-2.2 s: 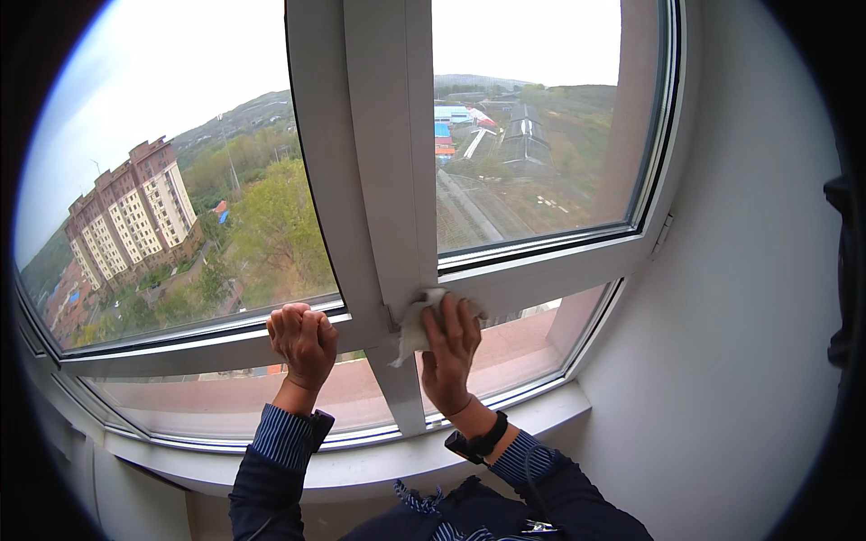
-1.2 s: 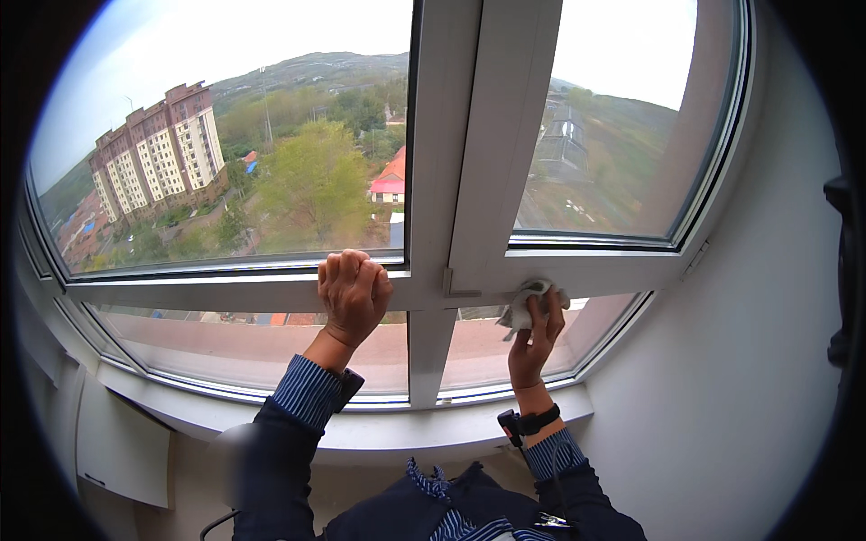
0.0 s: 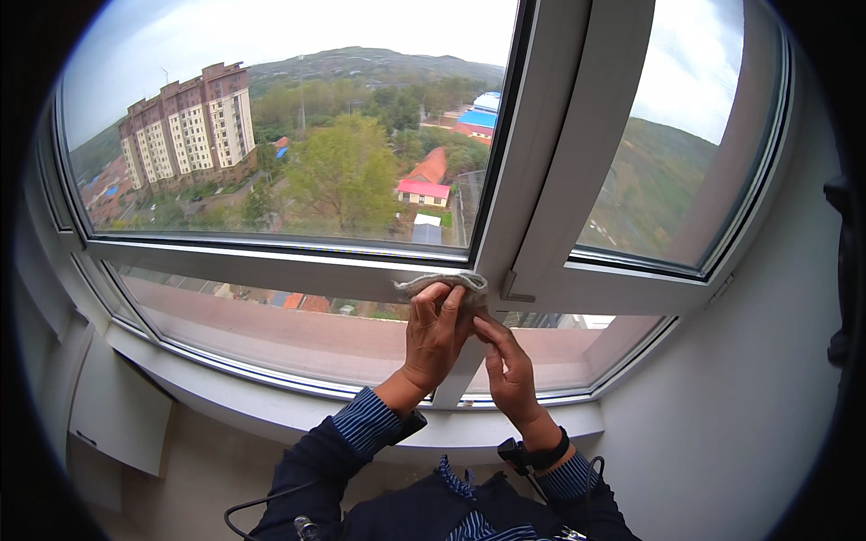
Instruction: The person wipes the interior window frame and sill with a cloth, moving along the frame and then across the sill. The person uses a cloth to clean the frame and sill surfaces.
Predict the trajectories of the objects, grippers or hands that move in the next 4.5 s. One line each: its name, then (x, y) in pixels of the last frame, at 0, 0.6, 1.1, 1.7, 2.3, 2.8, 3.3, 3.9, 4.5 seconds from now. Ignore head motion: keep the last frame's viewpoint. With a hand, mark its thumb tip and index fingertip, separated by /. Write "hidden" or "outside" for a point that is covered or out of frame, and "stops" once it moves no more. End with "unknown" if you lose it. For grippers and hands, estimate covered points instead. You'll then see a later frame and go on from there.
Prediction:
grey-white cleaning cloth: (449, 291) (430, 269) (434, 266) (210, 259) (195, 258) (318, 270) (257, 260) (155, 249) (137, 250)
left hand: (465, 318)/(464, 288) (441, 291)/(437, 276) (451, 286)/(446, 269) (218, 257)/(211, 251) (208, 255)/(202, 251) (345, 283)/(330, 272) (273, 268)/(262, 259) (161, 246)/(158, 248) (146, 246)/(143, 248)
right hand: (489, 348)/(477, 320) (510, 355)/(494, 346) (489, 324)/(473, 318) (428, 271)/(410, 265) (423, 269)/(413, 275) (410, 276)/(405, 281) (401, 278)/(394, 283) (340, 259)/(329, 262) (360, 260)/(348, 262)

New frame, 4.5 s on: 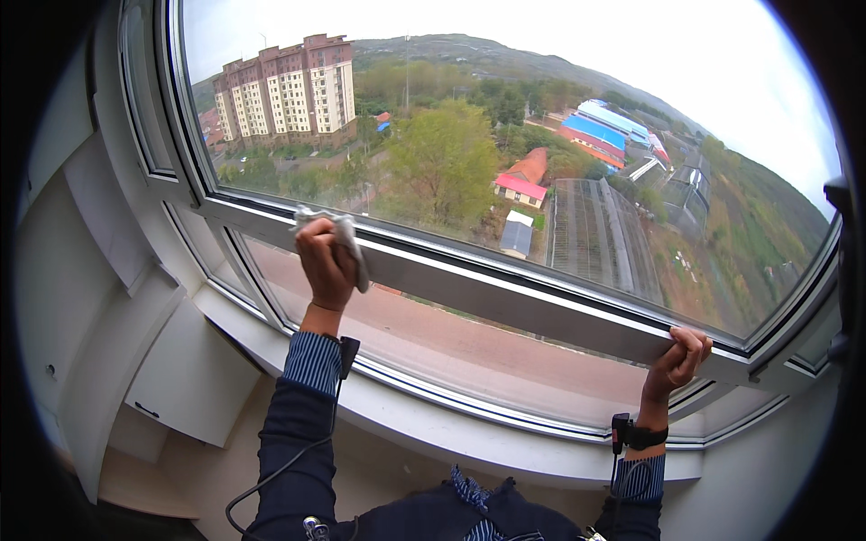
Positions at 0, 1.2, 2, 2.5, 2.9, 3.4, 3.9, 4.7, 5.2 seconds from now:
grey-white cleaning cloth: (337, 241) (466, 274) (465, 270) (374, 244) (385, 252) (514, 279) (313, 222) (244, 204) (306, 220)
left hand: (357, 239)/(349, 240) (480, 274)/(467, 272) (473, 274)/(463, 269) (371, 231)/(365, 233) (406, 253)/(393, 249) (546, 300)/(536, 291) (331, 218)/(327, 220) (257, 199)/(254, 200) (329, 230)/(318, 223)
right hand: (685, 335)/(676, 335) (625, 316)/(620, 320) (579, 303)/(570, 308) (572, 303)/(566, 312) (572, 303)/(567, 312) (576, 300)/(574, 309) (583, 300)/(575, 308) (465, 256)/(451, 254) (460, 242)/(445, 243)

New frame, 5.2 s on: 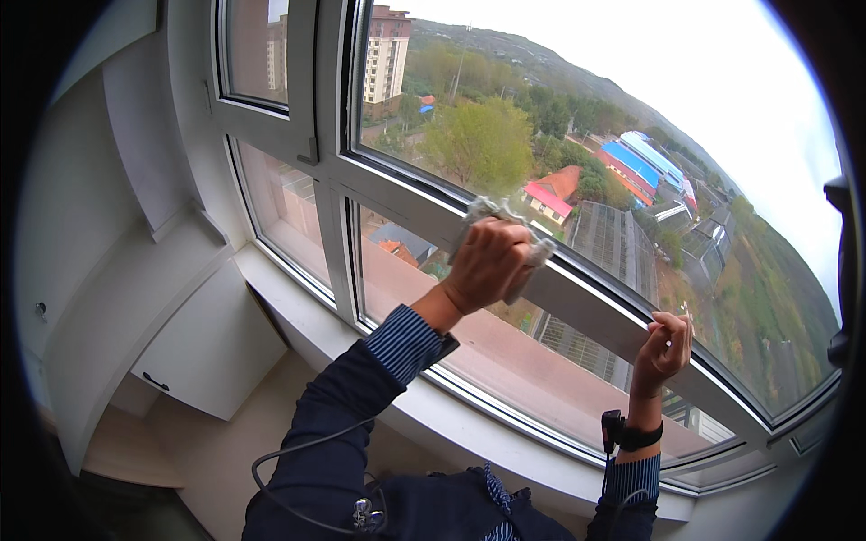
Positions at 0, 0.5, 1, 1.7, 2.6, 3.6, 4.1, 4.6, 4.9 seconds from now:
grey-white cleaning cloth: (503, 238) (493, 229) (353, 165) (426, 206) (454, 221) (373, 176) (345, 199) (295, 125) (256, 108)
left hand: (531, 260)/(526, 250) (517, 247)/(511, 239) (363, 162)/(358, 162) (450, 216)/(443, 213) (473, 227)/(466, 224) (389, 184)/(381, 179) (349, 194)/(344, 186) (316, 137)/(309, 131) (274, 114)/(270, 108)
right hand: (667, 317)/(659, 316) (667, 320)/(660, 318) (668, 321)/(660, 319) (659, 317)/(654, 320) (648, 312)/(645, 316) (671, 316)/(662, 313) (487, 215)/(480, 221) (496, 219)/(491, 229) (499, 222)/(493, 232)

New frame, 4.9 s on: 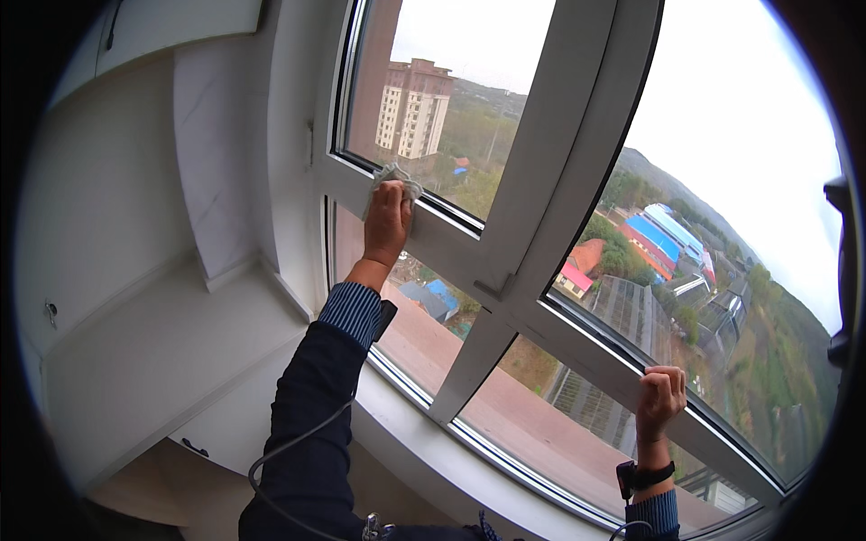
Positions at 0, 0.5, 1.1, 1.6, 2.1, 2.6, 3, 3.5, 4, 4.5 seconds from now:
grey-white cleaning cloth: (394, 188) (442, 215) (451, 227) (358, 174) (334, 159) (362, 176) (364, 181) (336, 163) (362, 185) (320, 153)
left hand: (417, 202)/(412, 193) (455, 232)/(451, 224) (473, 248)/(471, 235) (376, 186)/(373, 177) (349, 171)/(348, 163) (378, 189)/(375, 183) (382, 197)/(382, 186) (351, 176)/(350, 164) (379, 195)/(378, 190) (329, 161)/(325, 151)
right hand: (652, 373)/(649, 383) (655, 376)/(653, 385) (652, 373)/(649, 381) (600, 334)/(594, 337) (616, 342)/(608, 344) (610, 338)/(601, 340) (608, 335)/(600, 339) (611, 339)/(604, 342) (616, 340)/(609, 344) (617, 344)/(609, 346)

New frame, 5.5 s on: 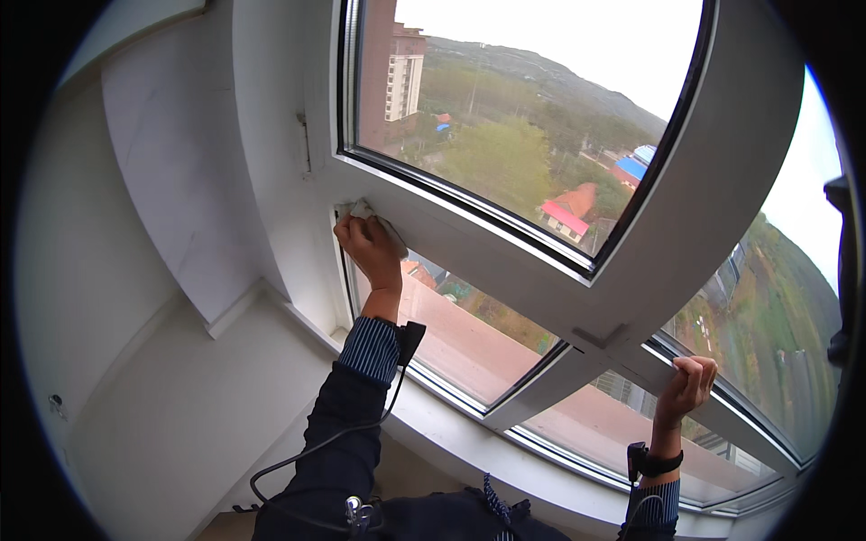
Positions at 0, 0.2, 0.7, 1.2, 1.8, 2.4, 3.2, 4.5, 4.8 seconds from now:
grey-white cleaning cloth: (371, 226) (448, 272) (509, 309) (591, 365) (576, 353) (592, 360) (614, 347) (680, 275) (636, 325)
left hand: (369, 218)/(369, 218) (451, 268)/(444, 261) (510, 303)/(503, 295) (593, 360)/(584, 354) (568, 344)/(557, 344) (592, 353)/(586, 343) (610, 346)/(612, 338) (678, 264)/(684, 254) (631, 345)/(640, 327)
right hand: (687, 360)/(681, 365) (686, 360)/(679, 364) (678, 358)/(672, 364) (675, 357)/(670, 362) (671, 357)/(667, 362) (667, 360)/(664, 364) (666, 361)/(663, 367) (661, 364)/(661, 369) (669, 372)/(670, 368)

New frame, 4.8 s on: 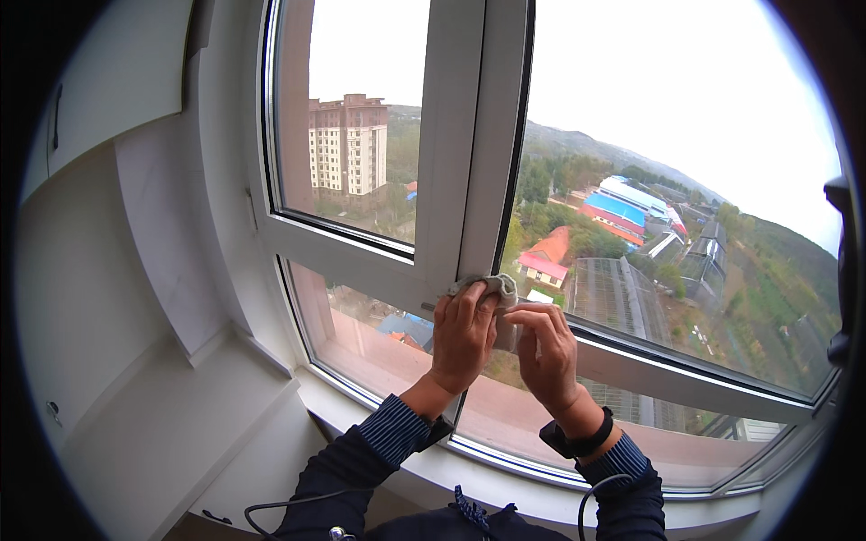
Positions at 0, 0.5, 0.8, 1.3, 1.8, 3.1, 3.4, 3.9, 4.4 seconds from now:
grey-white cleaning cloth: (490, 298) (473, 316) (491, 228) (522, 324) (476, 324) (557, 361) (510, 330) (589, 358) (596, 364)
left hand: (492, 317)/(493, 298) (432, 339)/(433, 331) (430, 341)/(416, 324) (441, 350)/(423, 332) (434, 299)/(421, 278) (433, 316)/(424, 302) (432, 314)/(426, 297) (433, 314)/(424, 301) (385, 310)/(379, 297)
right hand: (523, 328)/(515, 320) (481, 323)/(467, 290) (506, 233)/(488, 191) (520, 346)/(504, 325) (469, 342)/(462, 316) (555, 364)/(566, 340) (504, 341)/(513, 314) (574, 359)/(602, 342) (588, 364)/(608, 346)

